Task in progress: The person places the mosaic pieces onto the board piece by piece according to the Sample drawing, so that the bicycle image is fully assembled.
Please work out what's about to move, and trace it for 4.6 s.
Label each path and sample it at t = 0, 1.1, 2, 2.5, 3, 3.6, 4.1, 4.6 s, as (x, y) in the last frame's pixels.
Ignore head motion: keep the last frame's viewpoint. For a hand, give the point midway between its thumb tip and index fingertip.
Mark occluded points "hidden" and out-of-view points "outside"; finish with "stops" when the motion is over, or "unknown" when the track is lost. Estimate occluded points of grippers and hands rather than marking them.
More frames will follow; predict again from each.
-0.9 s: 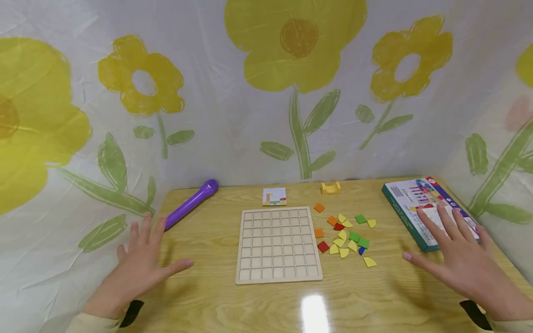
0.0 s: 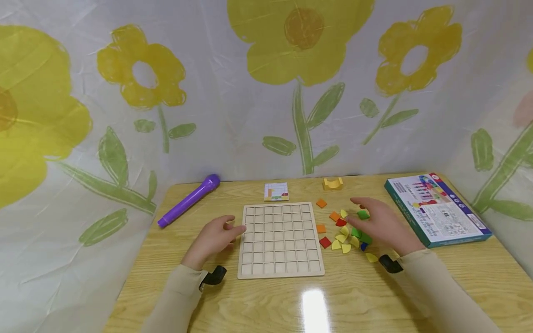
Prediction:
orange square mosaic tile: (321, 203) (321, 203) (319, 202) (290, 214) (262, 224) stops
right hand: (340, 208) (315, 204) (312, 202) (285, 214) (258, 223) stops

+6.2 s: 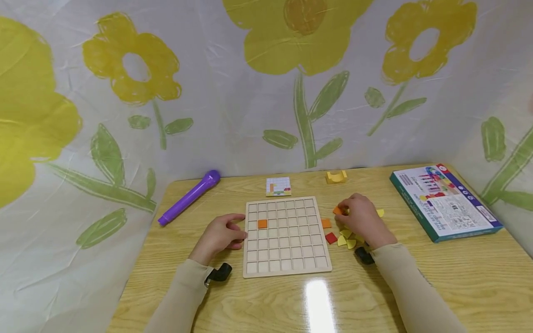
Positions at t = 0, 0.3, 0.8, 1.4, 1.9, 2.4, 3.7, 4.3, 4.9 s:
orange square mosaic tile: (337, 211) (336, 212) (333, 213) (286, 218) (263, 231) stops
right hand: (330, 212) (329, 211) (325, 213) (279, 219) (257, 229) (257, 231) (278, 224) (320, 219) (316, 221)

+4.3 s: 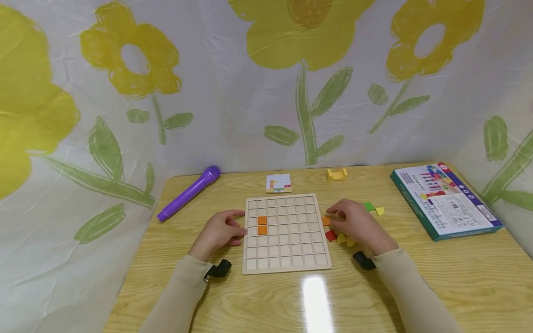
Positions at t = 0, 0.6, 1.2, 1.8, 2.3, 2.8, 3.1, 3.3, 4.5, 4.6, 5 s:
orange square mosaic tile: (326, 221) (325, 220) (326, 220) (327, 220) (297, 224) (264, 237) (262, 240) stops
right hand: (320, 216) (316, 219) (318, 219) (318, 219) (291, 224) (258, 236) stops

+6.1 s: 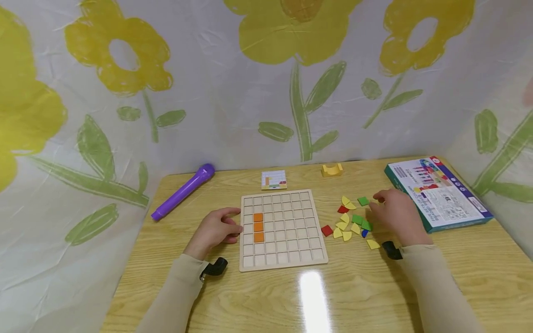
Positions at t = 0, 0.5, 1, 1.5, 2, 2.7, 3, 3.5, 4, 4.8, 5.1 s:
yellow quarter-circle mosaic tile: (374, 204) (374, 203) (374, 204) (375, 205) (369, 202) (290, 206) (271, 212) (268, 216) stops
right hand: (362, 202) (364, 204) (365, 204) (365, 206) (357, 204) (284, 206) (265, 213) (261, 215) stops

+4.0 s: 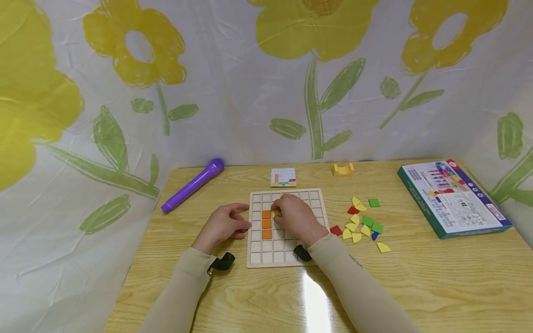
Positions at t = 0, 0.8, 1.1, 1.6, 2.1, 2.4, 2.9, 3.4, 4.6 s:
yellow quarter-circle mosaic tile: (366, 230) (366, 230) (366, 230) (366, 230) (366, 230) (366, 230) (366, 230) (367, 230) (356, 223)
right hand: (269, 213) (268, 213) (268, 213) (268, 213) (272, 211) (300, 207) (353, 221) (354, 229) (344, 221)

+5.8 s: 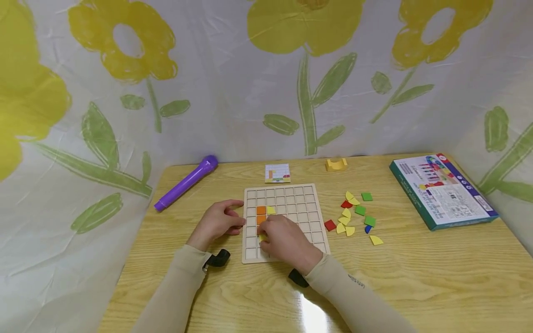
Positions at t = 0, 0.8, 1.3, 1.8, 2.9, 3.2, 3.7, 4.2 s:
yellow quarter-circle mosaic tile: (341, 228) (341, 228) (341, 228) (341, 228) (340, 228) (340, 229) (333, 226) (282, 226)
right hand: (256, 237) (254, 240) (255, 240) (258, 236) (332, 228) (333, 229) (327, 227) (277, 226)

